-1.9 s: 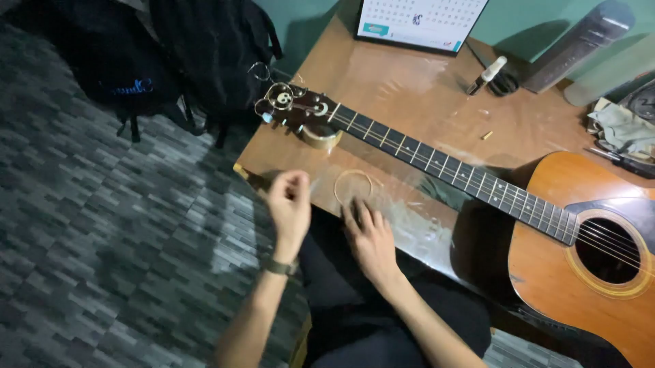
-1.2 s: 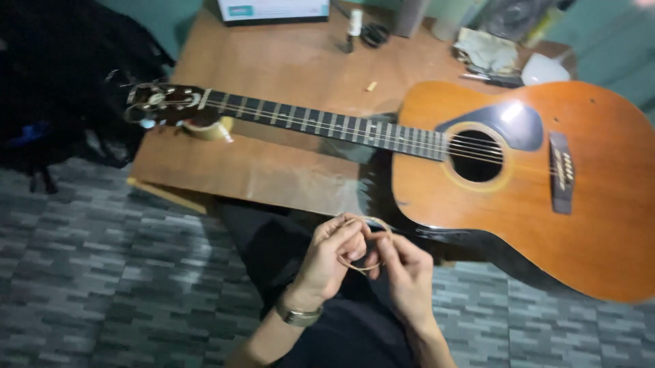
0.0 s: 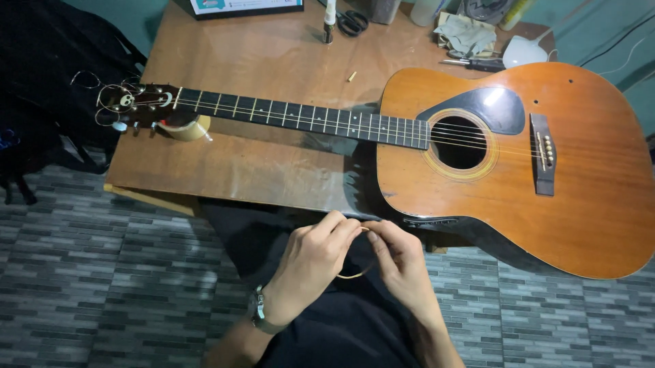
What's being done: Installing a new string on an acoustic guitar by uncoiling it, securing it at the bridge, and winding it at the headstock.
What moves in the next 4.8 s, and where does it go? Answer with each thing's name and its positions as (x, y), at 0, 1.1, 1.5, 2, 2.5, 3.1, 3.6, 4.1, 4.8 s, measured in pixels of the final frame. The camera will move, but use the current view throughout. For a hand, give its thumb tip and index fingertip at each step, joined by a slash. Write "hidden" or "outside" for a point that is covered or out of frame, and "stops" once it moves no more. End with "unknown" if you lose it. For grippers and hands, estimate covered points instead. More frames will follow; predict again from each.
bronze guitar string: (353, 251) (374, 281) (378, 276) (374, 267) (357, 243) (363, 251) (351, 245) (365, 237) (360, 256)
left hand: (360, 231)/(356, 229) (377, 277)/(363, 256) (381, 268)/(376, 252) (373, 262)/(385, 262) (326, 228)/(340, 234) (329, 239)/(340, 251) (324, 227)/(337, 232) (367, 224)/(381, 212) (374, 255)/(369, 267)
right hand: (370, 233)/(358, 229) (404, 269)/(406, 251) (403, 274)/(386, 260) (396, 259)/(390, 252) (423, 255)/(461, 212) (378, 245)/(376, 237) (385, 264)/(370, 256) (388, 243)/(383, 238) (373, 252)/(375, 238)

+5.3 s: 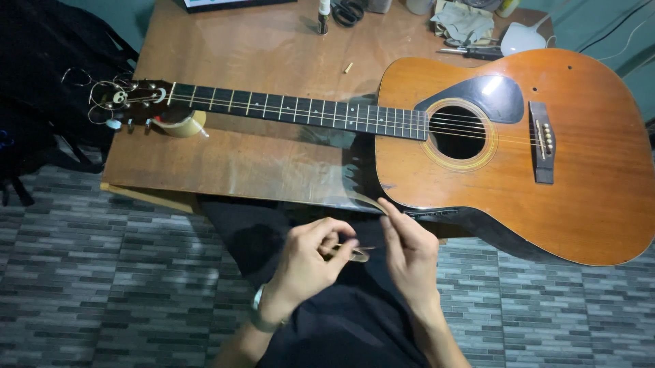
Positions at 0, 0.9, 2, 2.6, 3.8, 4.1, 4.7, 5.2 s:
bronze guitar string: (360, 248) (351, 229) (345, 234) (358, 212) (394, 267) (338, 280) (324, 268) (312, 259)
left hand: (355, 242)/(352, 237) (327, 215)/(327, 196) (301, 203)/(305, 211) (310, 213)/(319, 227) (387, 345)/(398, 270) (313, 245)/(347, 257) (308, 238)/(342, 247) (324, 262)/(349, 262)
right hand: (386, 221)/(381, 199) (371, 232)/(361, 221) (482, 216)/(461, 229) (356, 244)/(353, 227) (407, 243)/(397, 235) (408, 234)/(363, 216) (365, 137)/(396, 88) (378, 227)/(368, 231)

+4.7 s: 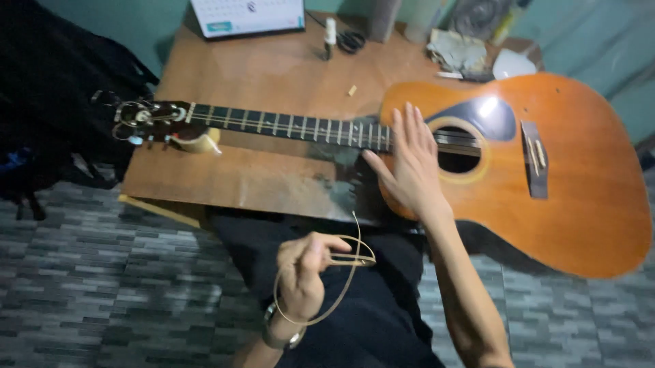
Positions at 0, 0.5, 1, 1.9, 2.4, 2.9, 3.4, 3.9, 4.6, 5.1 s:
bronze guitar string: (330, 271) (319, 264) (345, 261) (334, 264) (331, 250) (348, 252) (349, 247) (335, 253) (343, 244) (325, 227)
left hand: (315, 242)/(347, 253) (330, 263)/(353, 267) (312, 272)/(347, 256) (306, 251)/(301, 278) (293, 234)/(307, 239) (291, 230)/(308, 226) (318, 267)/(324, 254) (340, 279)/(331, 221) (297, 223)/(313, 208) (295, 206)/(277, 203)
right hand: (367, 153)/(396, 110) (381, 236)/(371, 239) (381, 249)/(377, 254) (362, 258)/(362, 269) (367, 257)/(361, 257) (388, 230)/(375, 234) (397, 229)/(388, 227) (354, 250)/(357, 256) (402, 226)/(390, 224) (381, 218)/(370, 213)

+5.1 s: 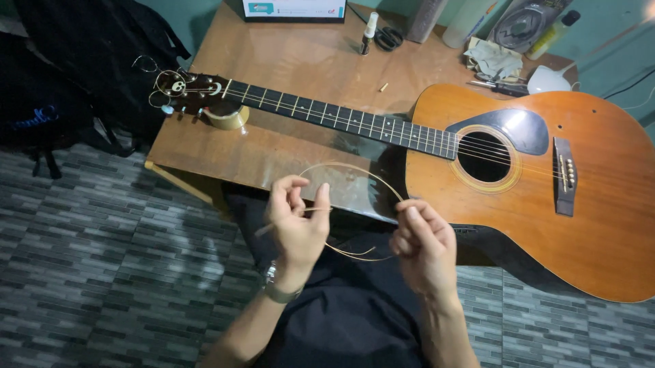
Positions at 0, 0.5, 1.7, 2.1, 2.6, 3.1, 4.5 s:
bronze guitar string: (353, 213) (326, 235) (383, 225) (374, 209) (389, 250) (393, 243) (368, 244)
left hand: (326, 189)/(308, 184) (285, 186)/(291, 181) (382, 209)/(399, 231) (360, 199)/(385, 192) (387, 238)/(384, 250) (365, 230)/(361, 231) (301, 205)/(302, 222)
right hand: (412, 210)/(400, 204) (399, 284)/(389, 290) (364, 302)/(358, 289) (375, 238)/(363, 244) (393, 256)/(390, 268) (425, 261)/(417, 260) (471, 301)/(450, 295)

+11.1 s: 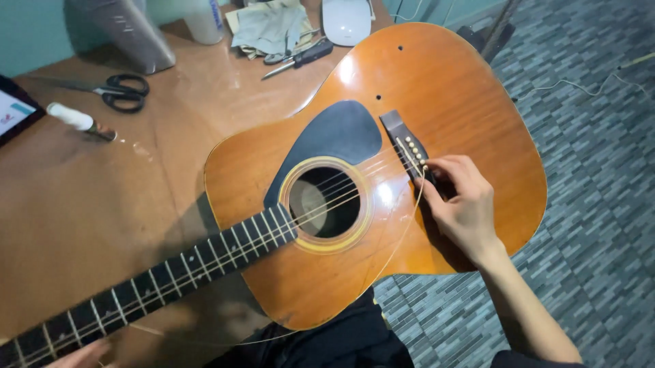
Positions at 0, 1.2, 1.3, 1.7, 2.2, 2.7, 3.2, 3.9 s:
bronze guitar string: (387, 266) (411, 223) (411, 221) (414, 217) (416, 213) (415, 217) (409, 220) (412, 213)
right hand: (419, 177)/(427, 162) (433, 177)/(428, 166) (432, 177)/(427, 166) (432, 172)/(430, 165) (433, 174)/(435, 171) (431, 166)/(438, 166) (426, 165)/(435, 170) (426, 157)/(425, 152)

